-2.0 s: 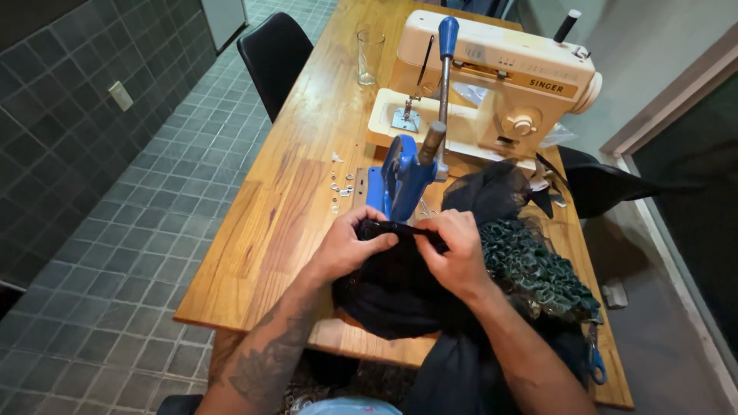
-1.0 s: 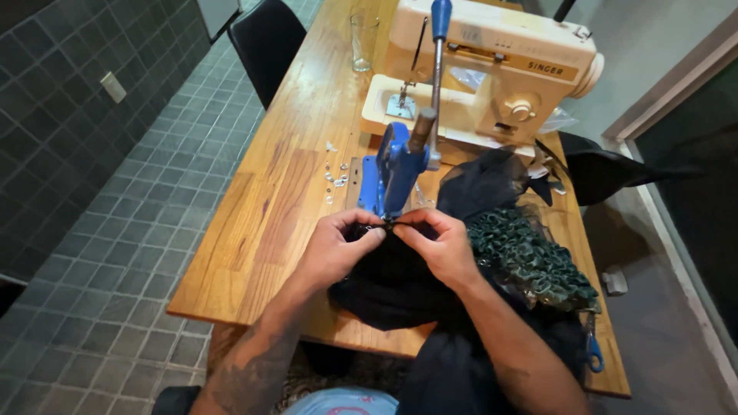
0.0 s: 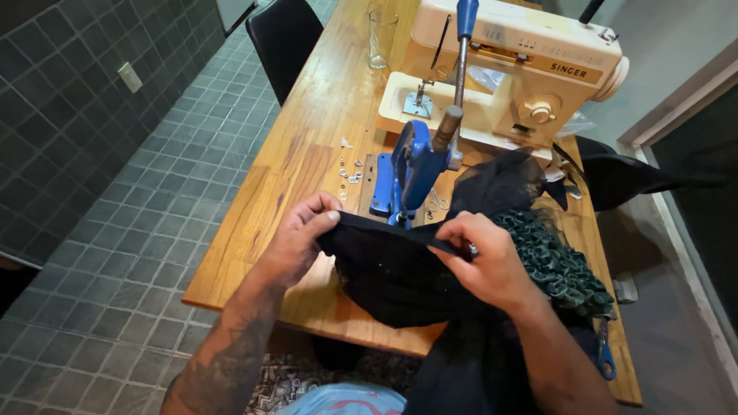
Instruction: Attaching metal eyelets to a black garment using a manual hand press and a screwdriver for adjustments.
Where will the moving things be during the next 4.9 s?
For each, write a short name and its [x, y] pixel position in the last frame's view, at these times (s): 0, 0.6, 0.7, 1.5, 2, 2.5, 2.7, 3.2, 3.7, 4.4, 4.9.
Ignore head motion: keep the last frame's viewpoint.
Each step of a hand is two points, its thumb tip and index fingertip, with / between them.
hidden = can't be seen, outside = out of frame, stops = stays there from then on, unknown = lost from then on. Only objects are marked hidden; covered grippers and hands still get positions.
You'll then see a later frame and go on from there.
black garment: [398, 277] [396, 279] [395, 280] [396, 285] [404, 287] [398, 287] [396, 287] [391, 284] [406, 290] [417, 285] [417, 285]
left hand: [337, 214]/[340, 214] [342, 234]/[348, 232] [352, 241]/[359, 238] [371, 253]/[371, 247] [368, 286]/[367, 279] [342, 192]/[341, 187] [353, 225]/[356, 213] [353, 226]/[350, 222] stops
right hand: [433, 252]/[436, 240] [429, 279]/[440, 261] [422, 276]/[430, 254] [409, 263]/[411, 253] [395, 279]/[395, 271] [391, 287]/[391, 279] [392, 288]/[391, 278] [388, 303]/[391, 298] [428, 288]/[429, 282] [427, 241]/[428, 236] [427, 243]/[429, 236]

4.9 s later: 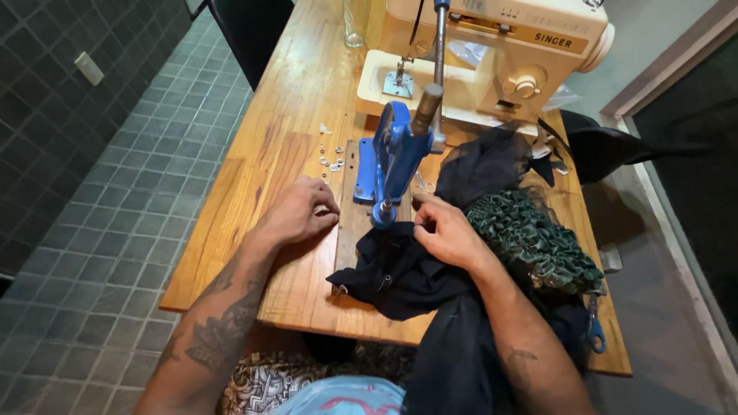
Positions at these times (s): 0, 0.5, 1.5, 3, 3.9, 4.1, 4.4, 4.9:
black garment: [404, 274] [404, 274] [426, 289] [410, 281] [411, 282] [414, 280] [421, 295] [410, 288]
left hand: [336, 219]/[334, 216] [329, 210]/[328, 205] [425, 191]/[423, 189] [382, 211]/[381, 203] [387, 210]/[378, 191] [389, 234]/[385, 228] [416, 268]/[421, 240] [395, 286]/[387, 267]
right hand: [413, 229]/[415, 222] [418, 231]/[422, 227] [427, 269]/[432, 264] [430, 268]/[435, 266] [428, 266]/[434, 265] [429, 254]/[433, 250] [425, 266]/[427, 261] [422, 265]/[421, 261]

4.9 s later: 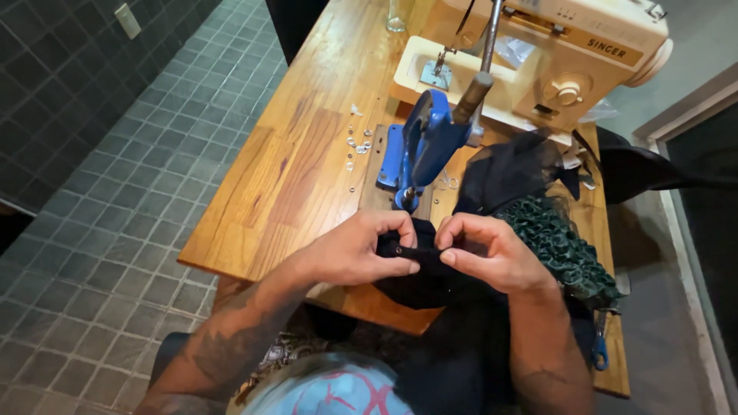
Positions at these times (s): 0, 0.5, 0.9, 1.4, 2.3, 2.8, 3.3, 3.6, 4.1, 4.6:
black garment: [429, 277] [418, 281] [415, 276] [419, 274] [410, 258] stops
left hand: [414, 272]/[408, 253] [417, 268]/[408, 261] [415, 230]/[400, 250] [414, 244]/[401, 240] [413, 197]/[404, 194] [410, 191]/[401, 191] [406, 197]/[399, 196] [403, 201]/[396, 202] [403, 196]/[399, 195] [408, 192]/[404, 192]
right hand: [443, 255]/[443, 252] [431, 258]/[432, 253] [427, 244]/[428, 238] [425, 243]/[427, 236] [411, 194]/[415, 194] [410, 185]/[411, 185] [415, 197]/[422, 198] [417, 202]/[420, 205] [416, 195]/[418, 196] [407, 186]/[406, 186]

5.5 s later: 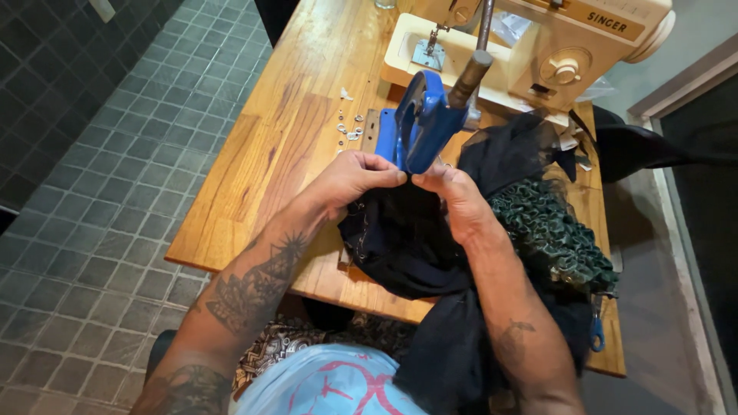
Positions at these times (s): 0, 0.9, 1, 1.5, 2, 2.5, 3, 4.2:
right hand: [404, 173]/[405, 173] [403, 176]/[412, 179] [400, 177]/[406, 181] [411, 190]/[414, 190] [416, 199]/[416, 195] [440, 180]/[455, 171] [434, 149]/[443, 148] [444, 158]/[442, 154]

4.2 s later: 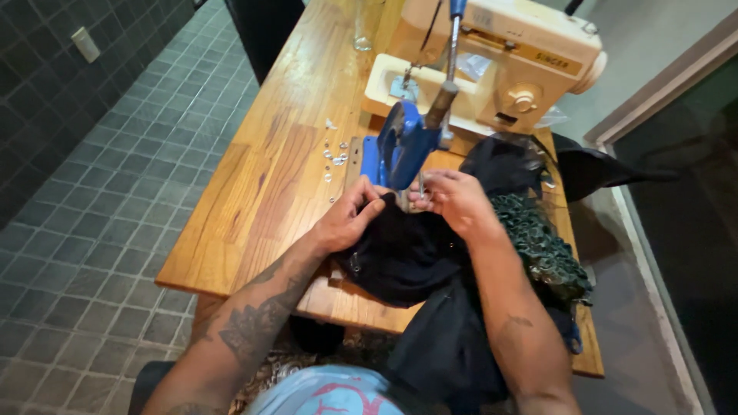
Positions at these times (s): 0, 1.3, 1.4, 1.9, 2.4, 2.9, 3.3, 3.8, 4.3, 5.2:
black garment: [404, 258] [395, 262] [393, 261] [392, 260] [386, 265] [386, 267] [387, 265] [387, 260] [380, 265] [389, 257]
small metal scissors: [422, 189] [411, 211] [411, 210] [409, 210] [397, 212] [393, 212] [399, 218] [403, 212] [392, 217] [400, 202]
right hand: [424, 181]/[421, 177] [425, 203]/[410, 212] [425, 201]/[409, 211] [421, 204]/[404, 210] [399, 227]/[393, 214] [390, 236]/[386, 216] [404, 229]/[390, 215] [416, 210]/[396, 212] [391, 237]/[387, 215] [405, 211]/[401, 200]

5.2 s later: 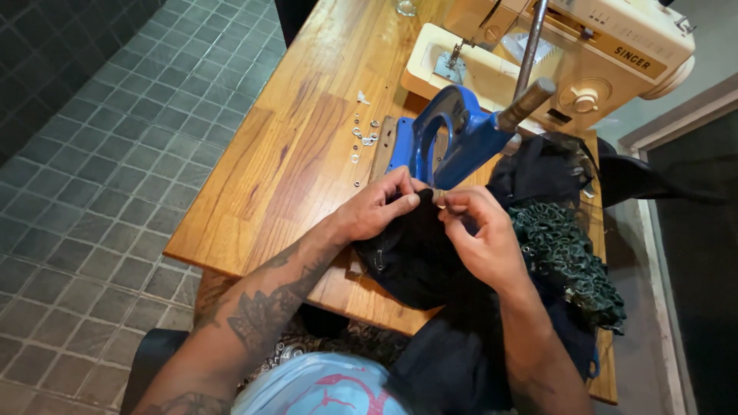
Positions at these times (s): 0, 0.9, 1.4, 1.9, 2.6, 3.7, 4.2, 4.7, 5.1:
small metal scissors: [442, 203] [455, 228] [456, 221] [451, 217] [441, 214] [451, 215] [449, 210] stops
right hand: [445, 213]/[442, 200] [451, 242]/[445, 215] [471, 224]/[442, 221] [466, 214]/[450, 221] [452, 218]/[437, 214] [465, 211]/[440, 212] [468, 209]/[441, 211] stops

